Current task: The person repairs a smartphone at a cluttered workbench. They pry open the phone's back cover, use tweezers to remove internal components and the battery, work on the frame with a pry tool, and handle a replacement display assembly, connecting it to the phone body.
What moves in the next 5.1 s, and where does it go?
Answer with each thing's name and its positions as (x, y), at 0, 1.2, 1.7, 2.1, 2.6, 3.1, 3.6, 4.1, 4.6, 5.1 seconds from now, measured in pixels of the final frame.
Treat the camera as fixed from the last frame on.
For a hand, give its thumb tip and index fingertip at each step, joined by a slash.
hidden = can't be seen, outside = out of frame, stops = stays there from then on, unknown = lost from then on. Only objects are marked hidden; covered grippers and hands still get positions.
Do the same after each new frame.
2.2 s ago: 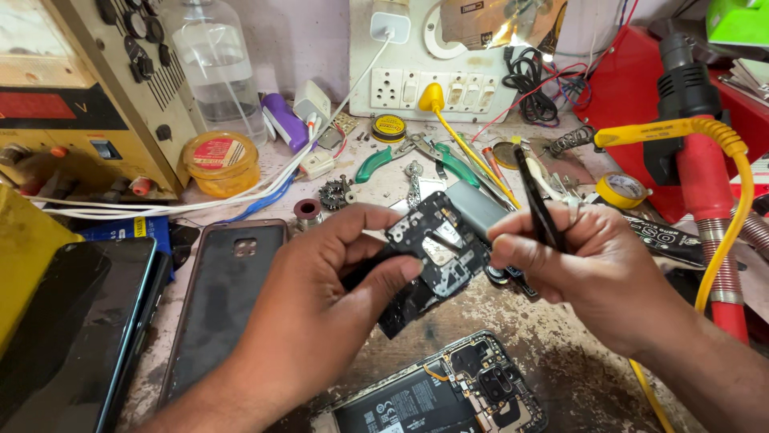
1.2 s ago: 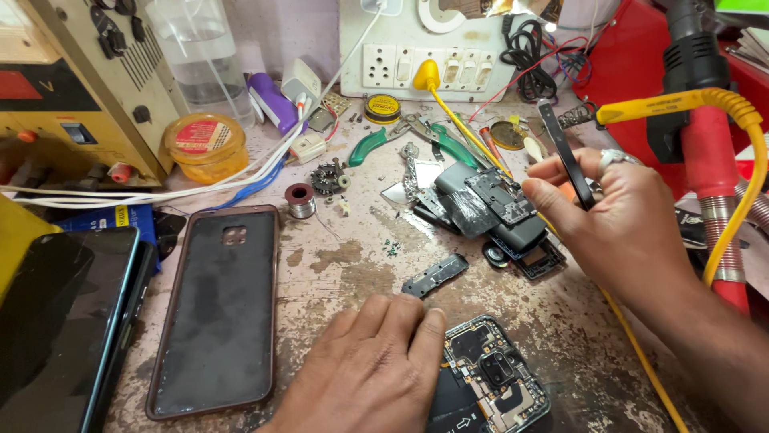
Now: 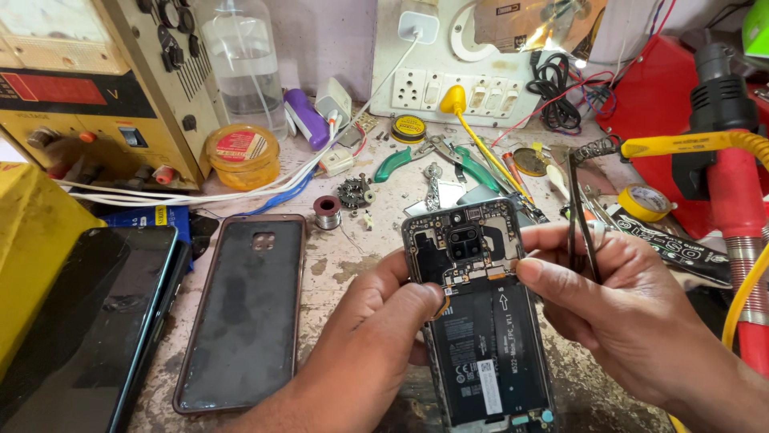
opened smartphone with cracked screen: (478, 315) (454, 323) (456, 320) (453, 326) (469, 309) (469, 306) (460, 313) (467, 309) (473, 305) (482, 308)
black metal tweezers: (579, 216) (586, 261) (585, 254) (586, 275) (625, 267) (570, 221) (620, 211) (648, 238) (647, 270) (644, 271)
left hand: (432, 296)/(461, 266) (424, 294)/(451, 249) (439, 288)/(453, 235) (429, 298)/(450, 245) (442, 305)/(463, 237) (458, 295)/(477, 229) (464, 311)/(459, 237) (467, 315)/(480, 241) (474, 313)/(485, 241) (480, 317)/(496, 238)
right hand: (534, 272)/(519, 250) (527, 327)/(540, 290) (532, 316)/(542, 276) (530, 340)/(541, 290) (547, 320)/(559, 272) (529, 271)/(521, 243) (584, 222)/(546, 229) (585, 271)/(585, 220) (579, 272)/(600, 253) (588, 279)/(605, 256)

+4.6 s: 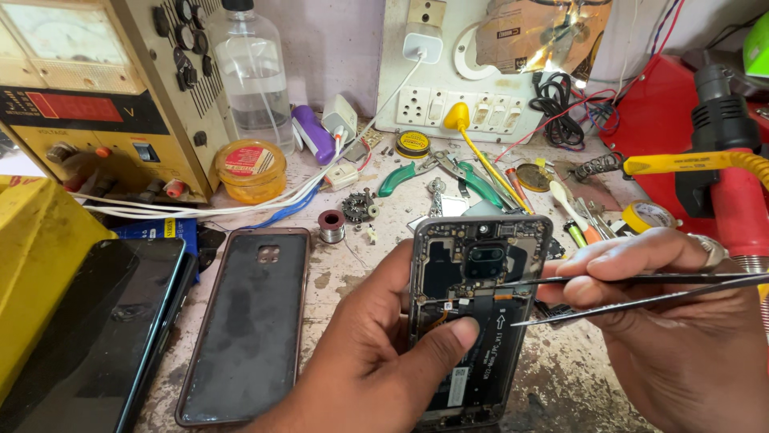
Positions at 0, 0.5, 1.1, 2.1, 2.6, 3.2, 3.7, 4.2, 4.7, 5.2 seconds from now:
opened smartphone with cracked screen: (471, 325) (480, 327) (469, 325) (418, 291) (398, 275) (446, 243) (427, 248) (419, 243) (369, 216) (375, 225)
black metal tweezers: (649, 291) (646, 291) (623, 302) (531, 326) (522, 431) (623, 323) (598, 286) (563, 299) (674, 226) (647, 316)
left hand: (474, 331)/(485, 259) (480, 336)/(496, 257) (474, 330)/(475, 249) (427, 273)/(402, 215) (374, 232)/(366, 192) (392, 235)/(364, 178) (413, 266)/(311, 178) (448, 283)/(342, 191) (422, 271)/(301, 177) (432, 281)/(346, 176)
right hand: (580, 291)/(601, 272) (590, 298)/(607, 276) (557, 321)/(575, 294) (480, 398)/(477, 341) outside/(490, 420) (511, 361)/(516, 314) (517, 329)/(516, 296) (495, 351)/(508, 304) (606, 250)/(573, 246) (583, 307)/(582, 262)

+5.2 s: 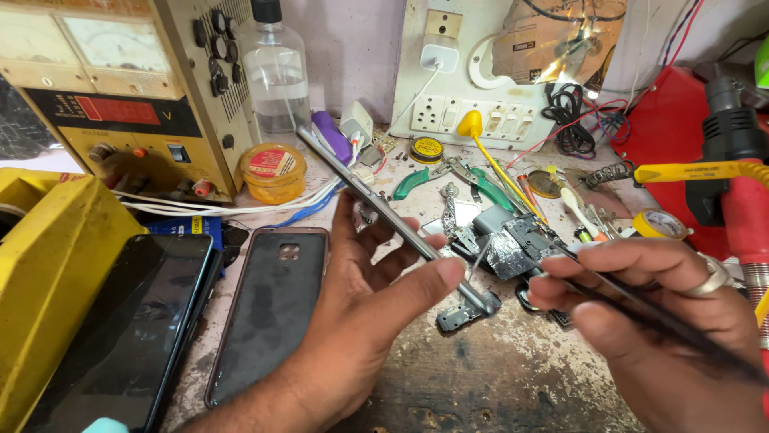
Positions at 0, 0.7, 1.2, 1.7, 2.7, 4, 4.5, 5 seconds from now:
opened smartphone with cracked screen: (396, 224) (410, 244) (396, 243) (398, 234) (442, 209) (570, 282) (562, 285) (570, 288)
black metal tweezers: (655, 315) (565, 368) (640, 368) (641, 356) (734, 372) outside outside outside
left hand: (451, 277)/(368, 178) (455, 278)/(397, 196) (451, 264)/(386, 204) (435, 233)/(383, 197) (505, 188)/(407, 169) (650, 344)/(526, 251) (633, 337)/(509, 245) (609, 328)/(502, 235)
right hand: (593, 306)/(592, 264) (495, 383)/(512, 348) (553, 334)/(556, 306) (546, 342)/(584, 305) (605, 281)/(685, 268) (740, 285)/outside (734, 289)/outside (705, 299)/outside

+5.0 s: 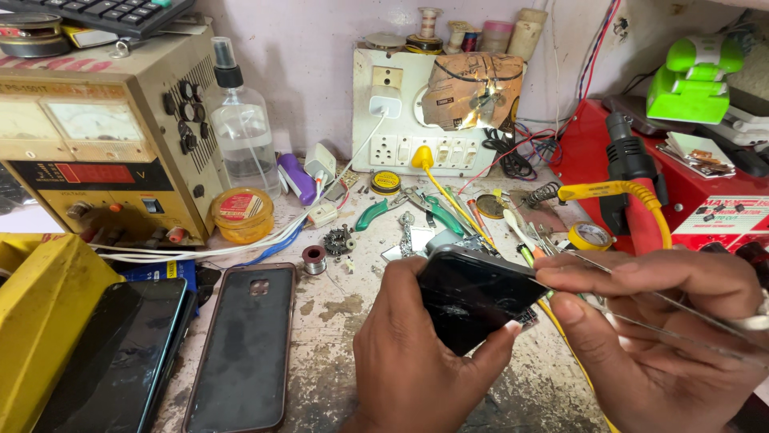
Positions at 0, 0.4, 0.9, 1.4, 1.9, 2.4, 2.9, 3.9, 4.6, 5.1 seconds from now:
opened smartphone with cracked screen: (478, 298) (482, 302) (487, 304) (471, 294) (467, 291) (470, 293) (462, 296) (455, 296) (481, 310) (482, 328)
black metal tweezers: (667, 313) (662, 312) (654, 271) (643, 224) (623, 186) (631, 189) (624, 208) (586, 324) (635, 279) (640, 311)
left hand: (513, 327)/(427, 260) (508, 332)/(432, 260) (510, 338)/(435, 240) (506, 340)/(485, 257) (495, 332)/(460, 250) (501, 343)/(469, 246) (495, 350)/(469, 250) (492, 326)/(428, 232) (522, 345)/(455, 248) (523, 352)/(472, 264)
right hand: (570, 298)/(629, 261) (566, 301)/(638, 264) (575, 296)/(615, 252) (554, 280)/(570, 245) (516, 273)/(527, 247) (517, 276)/(528, 245) (511, 281)/(517, 254) (476, 301)/(523, 293) (550, 308)/(565, 288) (521, 342)/(529, 321)

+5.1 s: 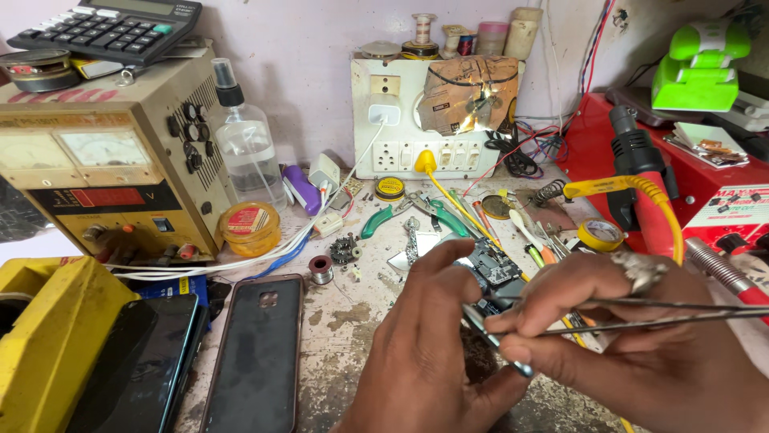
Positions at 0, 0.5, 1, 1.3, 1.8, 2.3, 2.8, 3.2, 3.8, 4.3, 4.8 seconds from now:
opened smartphone with cracked screen: (487, 337) (489, 329) (488, 331) (492, 328) (509, 341) (516, 345) (516, 345) (518, 351) (523, 359) (523, 370) (502, 344)
black metal tweezers: (649, 315) (641, 241) (631, 295) (643, 316) (642, 271) (639, 247) (642, 238) (644, 242) (647, 218) (655, 213) (630, 327)
left hand: (531, 360)/(473, 273) (553, 371)/(443, 266) (556, 370)/(450, 277) (552, 370)/(442, 275) (559, 380)/(459, 286) (554, 378)/(479, 290) (551, 386)/(488, 274) (559, 390)/(468, 252) (559, 398)/(497, 293) (570, 421)/(520, 294) (551, 362)/(477, 277)
right hand: (528, 349)/(534, 328) (561, 273)/(594, 201) (544, 303)/(596, 263) (556, 310)/(564, 271) (573, 292)/(612, 254) (565, 294)/(589, 265) (563, 290)/(579, 257) (556, 285)/(589, 252) (569, 287)/(581, 252) (569, 292)/(576, 255) (589, 324)/(627, 300)

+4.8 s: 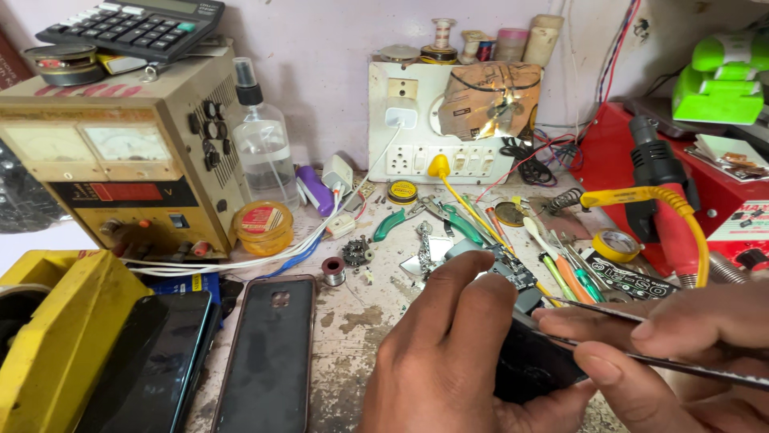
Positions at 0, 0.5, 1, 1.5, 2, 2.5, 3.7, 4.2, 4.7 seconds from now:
opened smartphone with cracked screen: (526, 358) (534, 355) (519, 347) (488, 327) (486, 326) (486, 327) (481, 322) (472, 309) (486, 322)
black metal tweezers: (661, 345) (670, 263) (672, 256) (665, 327) (679, 328) (673, 287) (695, 386) (674, 356) (681, 366)
left hand: (581, 379)/(505, 288) (591, 400)/(521, 292) (576, 388)/(523, 294) (542, 345)/(476, 267) (541, 344)/(469, 267) (552, 356)/(513, 300) (510, 325)/(483, 291) (520, 323)/(414, 227) (536, 345)/(423, 237)
right hand: (616, 341)/(658, 317) (602, 309)/(612, 289) (576, 310)/(584, 284) (618, 321)/(655, 291) (595, 335)/(631, 311) (581, 317)/(594, 303) (572, 339)/(611, 316) (574, 331)/(607, 305) (605, 334)/(637, 323)

